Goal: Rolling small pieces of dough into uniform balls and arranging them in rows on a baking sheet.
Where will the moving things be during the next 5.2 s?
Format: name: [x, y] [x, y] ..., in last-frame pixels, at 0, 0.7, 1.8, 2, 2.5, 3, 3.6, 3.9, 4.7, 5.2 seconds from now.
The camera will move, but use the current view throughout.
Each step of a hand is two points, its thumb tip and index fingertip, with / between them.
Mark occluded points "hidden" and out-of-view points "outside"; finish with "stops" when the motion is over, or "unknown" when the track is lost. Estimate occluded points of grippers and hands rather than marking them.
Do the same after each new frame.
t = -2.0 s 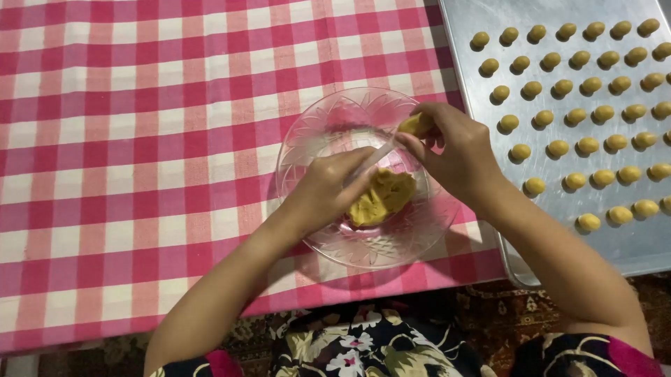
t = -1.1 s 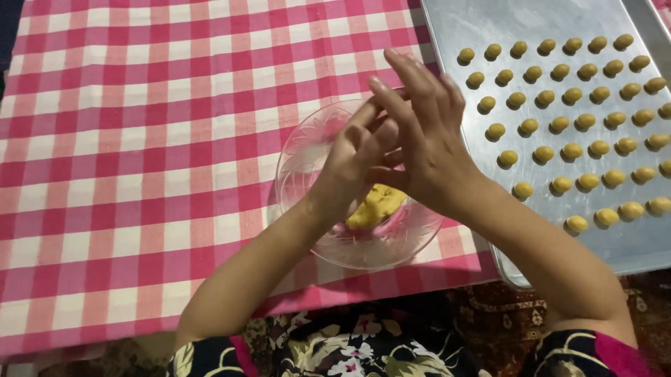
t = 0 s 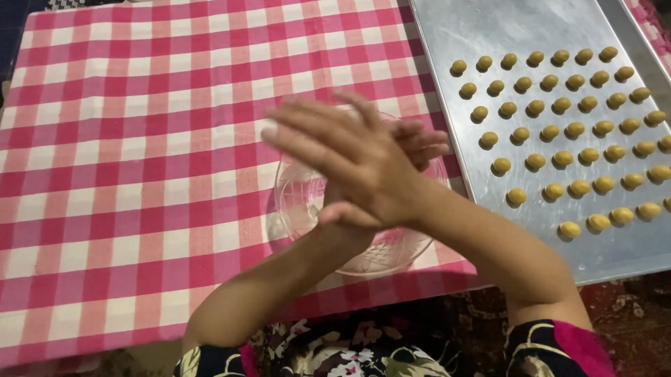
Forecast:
small yellow dough ball: hidden hidden hidden hidden [357, 159] [393, 144] [414, 152] [416, 158] [429, 185] [433, 194]
left hand: [296, 111]/[371, 85] [368, 166]/[421, 118] [339, 149]/[393, 99] [346, 122]/[401, 95] [357, 119]/[377, 107] [393, 130]/[435, 110] [406, 160]/[429, 122] [408, 159]/[423, 130] [419, 195]/[437, 152] [424, 204]/[440, 167]
right hand: [325, 213]/[272, 137] [337, 198]/[288, 130] [340, 208]/[299, 131] [344, 227]/[293, 152] [334, 151]/[338, 106] [375, 149]/[391, 128] [387, 147]/[400, 132] [385, 153]/[399, 140] [398, 189]/[402, 163] [404, 179]/[409, 171]

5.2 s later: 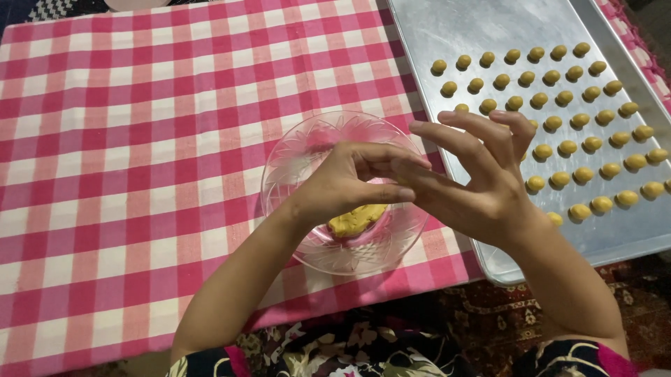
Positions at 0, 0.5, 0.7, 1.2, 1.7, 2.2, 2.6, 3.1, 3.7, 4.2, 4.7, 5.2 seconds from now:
clear glass plate: [346, 193] [346, 193] [346, 193] [346, 193] [346, 193] [346, 193] [330, 181] [197, 214] [160, 212] stops
metal baking sheet: [535, 113] [535, 113] [535, 113] [535, 113] [535, 113] [535, 113] [535, 113] [535, 113] [535, 113] [531, 102] [532, 101] [464, 98]
small yellow dough ball: [416, 192] [421, 200] [503, 192] [502, 219] [496, 218] [502, 218] [507, 218] [513, 217] stops
left hand: [410, 203]/[423, 166] [416, 227]/[434, 145] [419, 239]/[438, 145] [396, 216]/[410, 153] [371, 210]/[383, 167] [253, 167]/[233, 154] [251, 173]/[250, 170] [106, 200]/[102, 194] [121, 165]/[112, 150] [442, 157]/[431, 162] [438, 162]/[434, 153] [340, 154]/[334, 147]
right hand: [389, 178]/[394, 170] [416, 219]/[420, 193] [495, 215]/[499, 182] [503, 236]/[505, 214] [499, 236]/[494, 205] [449, 211]/[431, 178] [411, 183]/[402, 161] [294, 232]/[274, 192] [529, 203]/[534, 158] [668, 224]/outside [652, 230]/[669, 222] [583, 229]/[591, 216]

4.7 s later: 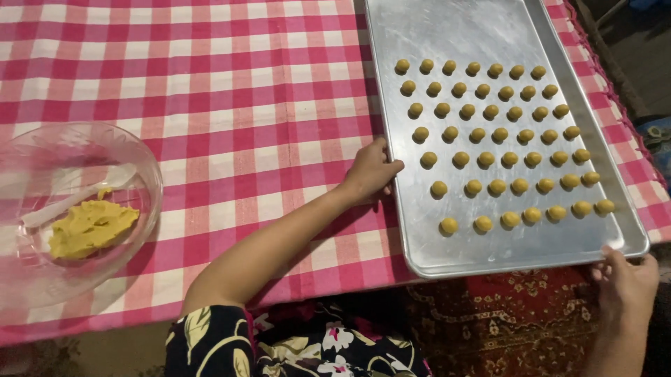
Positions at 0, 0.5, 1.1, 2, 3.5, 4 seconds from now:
metal baking sheet: [491, 113] [413, 103] [362, 109] [370, 106] stops
left hand: [397, 166]/[395, 157] [300, 151]/[297, 144] [261, 167]/[239, 134] [287, 240]/[292, 197] [256, 201]/[247, 166] [300, 127]/[298, 95]
right hand: [609, 250]/[626, 243] [535, 244]/[546, 231] [562, 243]/[579, 225] [408, 234]/[399, 192] [343, 276]/[346, 271] [357, 143]/[335, 124]

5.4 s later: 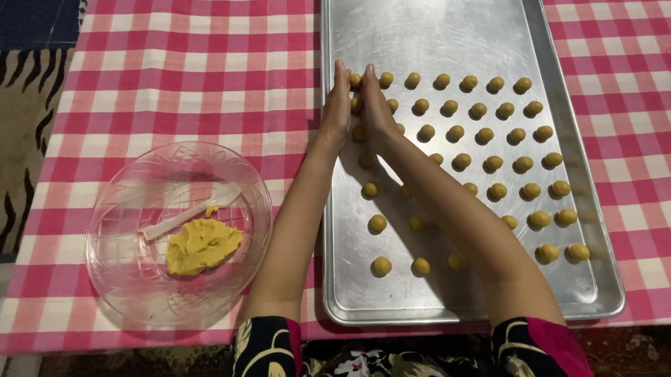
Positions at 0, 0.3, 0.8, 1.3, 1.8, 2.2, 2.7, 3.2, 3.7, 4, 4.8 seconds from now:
small yellow dough ball: [337, 172] [337, 172] [337, 172] [364, 157] [359, 156] [358, 151] [356, 146] [356, 146] [356, 146] [356, 146] [356, 157]
small yellow dough ball: [369, 190] [369, 190] [369, 190] [369, 190] [363, 183] [360, 180] [356, 175] [356, 175] [360, 169] [359, 174] [360, 176]
small yellow dough ball: [377, 223] [377, 223] [377, 223] [377, 223] [377, 223] [377, 223] [377, 223] [377, 223] [376, 208] [374, 209] [352, 216]
left hand: [339, 65]/[349, 71] [341, 65]/[349, 70] [320, 69]/[325, 67] [345, 100]/[349, 101] [343, 99]/[350, 102] [344, 100]/[349, 98] [336, 117]/[344, 109] [362, 142]/[362, 117] [348, 172]/[365, 170] [338, 177]/[365, 161] [339, 168]/[364, 144]
right hand: [374, 68]/[346, 87] [373, 69]/[348, 90] [376, 97]/[366, 96] [373, 110]/[355, 133] [369, 115]/[349, 131] [373, 114]/[356, 123] [398, 137]/[388, 129] [388, 171]/[384, 139] [391, 213]/[374, 191] [386, 208]/[377, 195] [388, 271]/[372, 240]

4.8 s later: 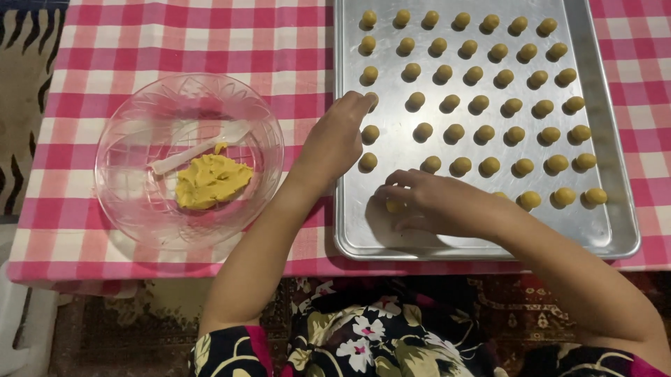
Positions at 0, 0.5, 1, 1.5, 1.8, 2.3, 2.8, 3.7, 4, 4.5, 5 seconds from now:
small yellow dough ball: [394, 204] [377, 193] [381, 190] [369, 196] [365, 201] [371, 200] stops
small yellow dough ball: [370, 134] [373, 136] [377, 138] [371, 138] [366, 142] [361, 146] [370, 135] stops
small yellow dough ball: [402, 18] [402, 18] [402, 18] [402, 18] [402, 18] [402, 18] [402, 18] [395, 26] [394, 27] [395, 34] [396, 36]
left hand: [349, 126]/[374, 101] [350, 153]/[369, 136] [359, 166]/[379, 138] [349, 156]/[370, 137] [344, 155]/[366, 135] [343, 157]/[361, 137] [347, 93]/[350, 63] [388, 11]/[394, 30] [386, 9]/[390, 30] outside [332, 7]/outside
right hand: [400, 227]/[384, 198] [382, 203]/[375, 190] [386, 198]/[379, 184] [378, 202]/[368, 185] [378, 206]/[365, 185] [409, 197]/[393, 182] [509, 65]/[485, 41] [410, 14]/[374, 45] [408, 15]/[370, 44] [414, 47]/[395, 23] [403, 47]/[395, 22]

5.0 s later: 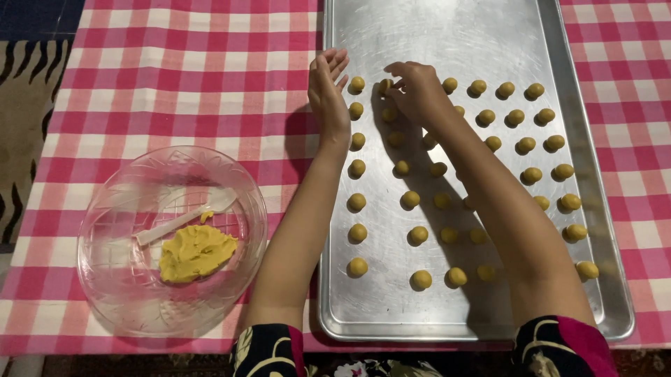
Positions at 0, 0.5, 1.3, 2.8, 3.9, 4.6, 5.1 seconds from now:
small yellow dough ball: [395, 138] [395, 138] [395, 138] [379, 141] [379, 131] [379, 131] hidden
small yellow dough ball: [401, 168] [401, 168] [401, 168] [401, 168] [393, 155] [380, 162] hidden
left hand: [320, 61]/[338, 49] [320, 61]/[338, 49] [322, 60]/[341, 49] [320, 61]/[342, 47] [327, 68]/[346, 57] [340, 75]/[358, 67] [382, 94]/[381, 83]
right hand: [393, 95]/[386, 71] [398, 123]/[389, 111] [390, 91]/[386, 78] [385, 147]/[381, 143] [400, 162]/[400, 161] [403, 131]/[400, 108] [419, 103]/[400, 103]

